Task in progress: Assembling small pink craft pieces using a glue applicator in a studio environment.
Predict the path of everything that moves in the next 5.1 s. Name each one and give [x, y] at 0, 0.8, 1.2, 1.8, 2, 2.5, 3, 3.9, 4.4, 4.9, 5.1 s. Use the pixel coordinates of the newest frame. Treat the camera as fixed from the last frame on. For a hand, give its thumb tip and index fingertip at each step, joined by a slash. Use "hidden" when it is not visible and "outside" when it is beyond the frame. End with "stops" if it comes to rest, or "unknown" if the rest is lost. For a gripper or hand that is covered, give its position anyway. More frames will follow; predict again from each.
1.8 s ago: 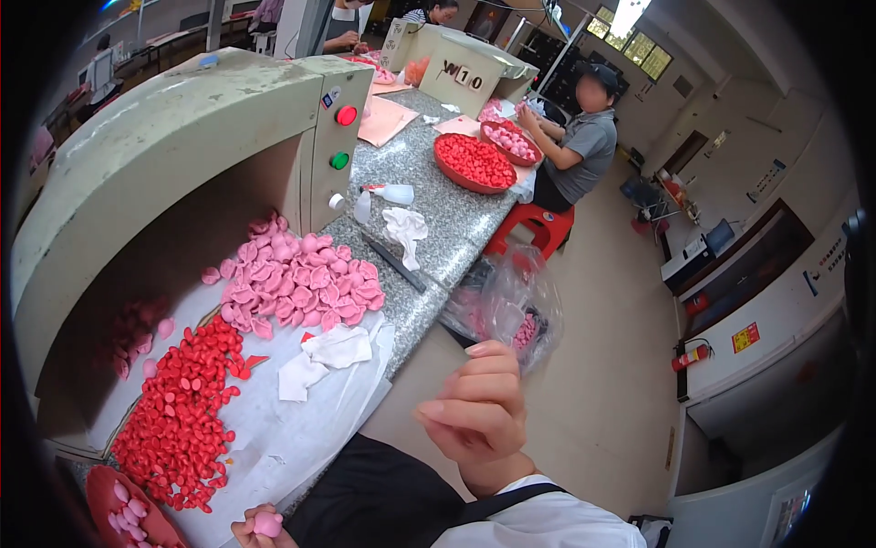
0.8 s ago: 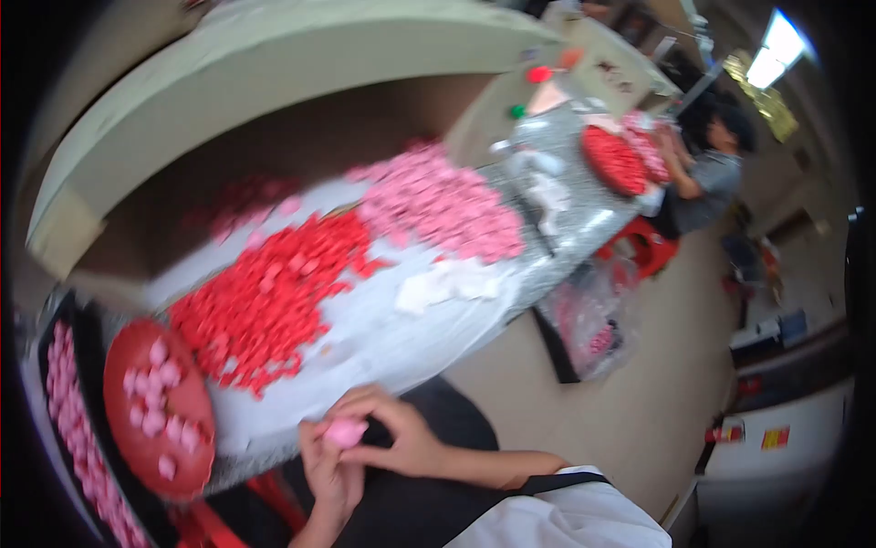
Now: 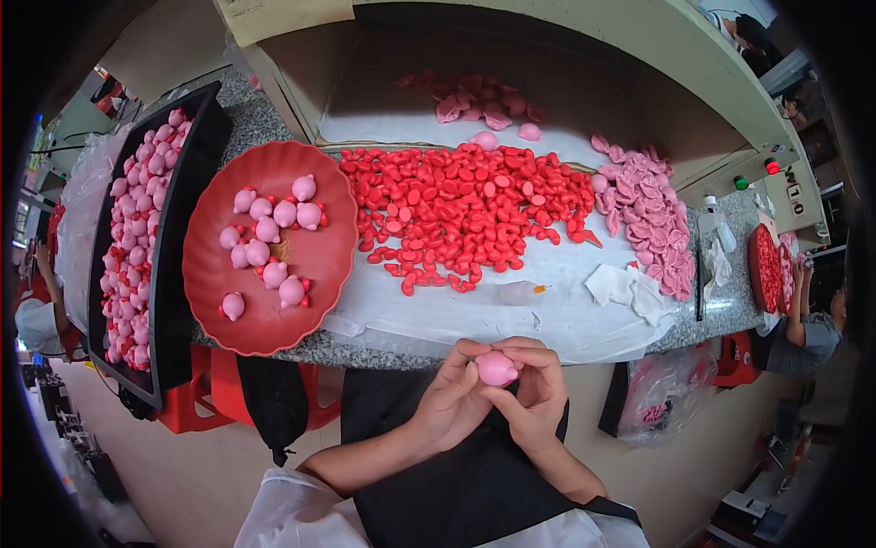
round pink toy with red feet: [497, 369] [496, 388] [488, 380] [482, 375] [499, 376] [507, 387] [507, 395] [508, 389] [510, 406] [505, 410] [510, 395]
white wiping cloth: [609, 285] [609, 285] [609, 285] [609, 285] [605, 279] [530, 384] [527, 391] [560, 392] [584, 280] stops
left hand: [474, 366]/[485, 352] [497, 406]/[496, 372] [479, 393]/[496, 363] [469, 379]/[495, 360] [487, 380]/[516, 363] [496, 382]/[524, 368] [498, 389]/[523, 375] [502, 390]/[522, 378] [489, 401]/[525, 401] [485, 401]/[521, 408] [499, 401]/[522, 384]
right hand: [480, 391]/[505, 355] [502, 401]/[507, 385] [528, 377]/[521, 348] [631, 306]/[634, 297] [611, 294]/[615, 282] [550, 399]/[540, 384] [540, 399]/[537, 390] [572, 388]/[579, 377] [519, 418]/[504, 380] [513, 428]/[508, 394] [520, 420]/[509, 386]

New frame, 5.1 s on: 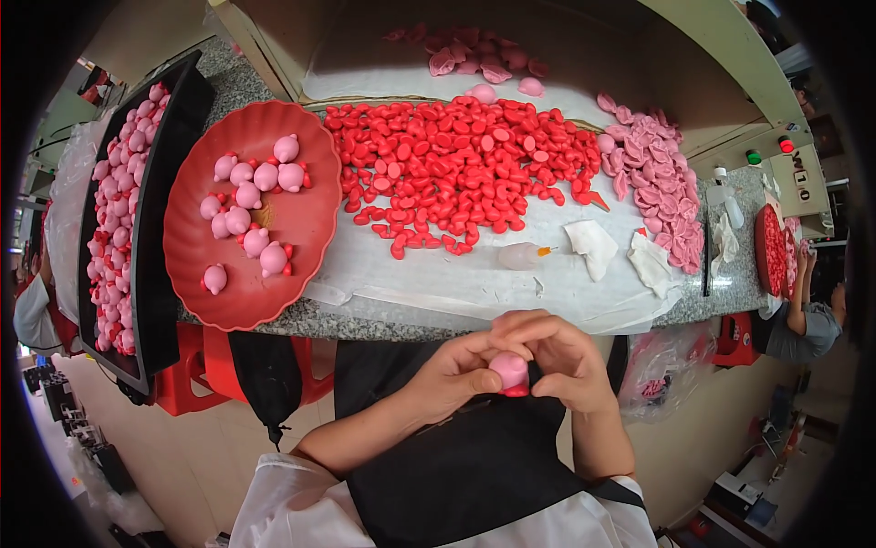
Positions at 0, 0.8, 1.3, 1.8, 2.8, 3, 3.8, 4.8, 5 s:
round pink toy with red feet: [509, 371] [500, 362] [507, 359] [502, 355] [496, 362] [492, 351] [386, 329] [275, 210] [275, 210]
red plastic toy feet: hidden hidden hidden hidden hidden hidden hidden [498, 324] [524, 318]
left hand: [497, 378]/[522, 358] [509, 391]/[495, 344] [505, 391]/[497, 351] [501, 376]/[493, 337] [479, 382]/[486, 350] [498, 372]/[500, 334] [392, 347]/[386, 309] [480, 100]/[485, 81] [493, 92]/[492, 75]
right hand: [520, 399]/[509, 361] [519, 371]/[531, 349] [525, 366]/[515, 337] [520, 360]/[509, 337] [501, 386]/[522, 367] [504, 368]/[521, 346] [505, 336]/[515, 306] [501, 337]/[509, 332] [524, 333]/[538, 324]

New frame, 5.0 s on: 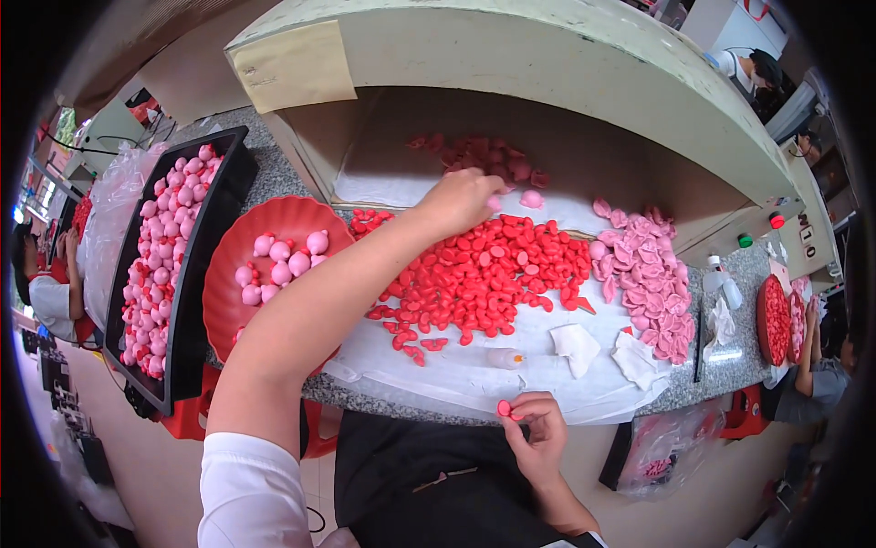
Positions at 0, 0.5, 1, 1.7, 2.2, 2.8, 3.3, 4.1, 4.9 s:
red plastic toy feet: [505, 408] [515, 415] [526, 417] [486, 420] [485, 429] [482, 439] [485, 434] stops
pink plastic half shell: [531, 199] [518, 196] [502, 192] [471, 414] [472, 431] [465, 437] [470, 433] [479, 437] [480, 434]
left hand: [496, 205]/[496, 188] [567, 203]/[566, 191] [504, 189]/[514, 181] [460, 425]/[471, 401] [458, 436]/[467, 422] [458, 443]/[466, 428] [458, 439]/[470, 423] [461, 440]/[471, 426] [472, 434]/[474, 426]
right hand: [505, 421]/[517, 414] [511, 423]/[519, 411] [514, 427]/[522, 404] [482, 434]/[490, 405] [478, 440]/[484, 417] [475, 447]/[487, 425] [477, 446]/[488, 422] [479, 443]/[489, 420] [476, 444]/[483, 425]

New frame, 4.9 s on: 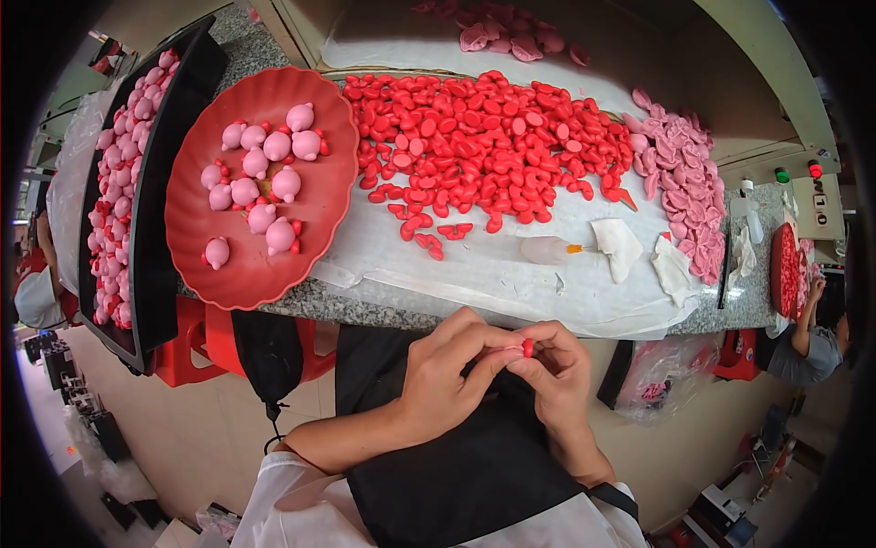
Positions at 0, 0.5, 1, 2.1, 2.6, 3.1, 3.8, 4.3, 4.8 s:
glue bottle with orange nozzle: [546, 249] [546, 249] [546, 249] [616, 414] [575, 424] stops
red plastic toy feet: [527, 348] [526, 350] [502, 338] [499, 365] hidden hidden hidden [504, 369] [504, 370]
pink plastic half shell: [512, 349] [508, 353] [497, 314] [514, 345] hidden hidden hidden [519, 348] [518, 348]
left hand: [507, 351]/[510, 340] [502, 385]/[519, 329] [479, 338]/[499, 289] [477, 341]/[525, 320] unknown
right hand: [510, 362]/[517, 338] [526, 350]/[519, 330] [549, 333]/[560, 295] [603, 454]/[648, 398] [523, 458]/[603, 424] [521, 455]/[596, 418] [523, 454]/[611, 419] [516, 449]/[598, 415] [525, 443]/[595, 420]

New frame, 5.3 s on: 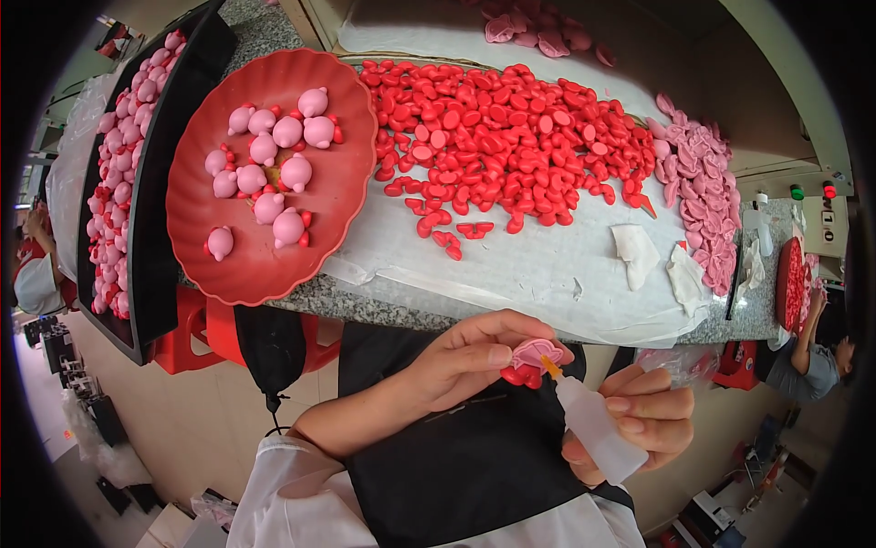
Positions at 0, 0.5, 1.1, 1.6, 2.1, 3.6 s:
glue bottle with orange nozzle: [597, 427] [603, 423] [611, 420] [616, 418] hidden [610, 427]
right hand: [545, 450]/[614, 429] [543, 448]/[623, 426] [553, 460]/[635, 421] [565, 444]/[640, 416] unknown

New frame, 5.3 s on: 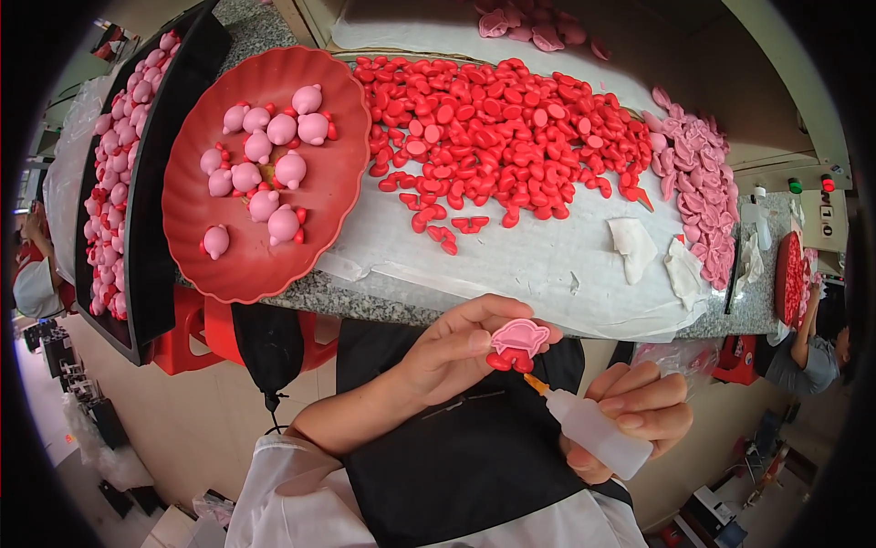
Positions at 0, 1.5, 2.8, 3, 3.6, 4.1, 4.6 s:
glue bottle with orange nozzle: [595, 432] [610, 432] [599, 421] [597, 419] [613, 429] [561, 252] [552, 248]
red plastic toy feet: hidden [512, 363] [516, 370] [517, 370] [515, 370] [433, 374] [479, 368]
pink plastic half shell: hidden [521, 341] [526, 346] [528, 348] [527, 347] [433, 345] [484, 342]
right hand: [540, 467]/[624, 424] [580, 477]/[640, 425] [562, 475]/[629, 414] [538, 449]/[631, 412] [575, 481]/[634, 418] [533, 270]/[569, 243] [670, 195]/[682, 190]

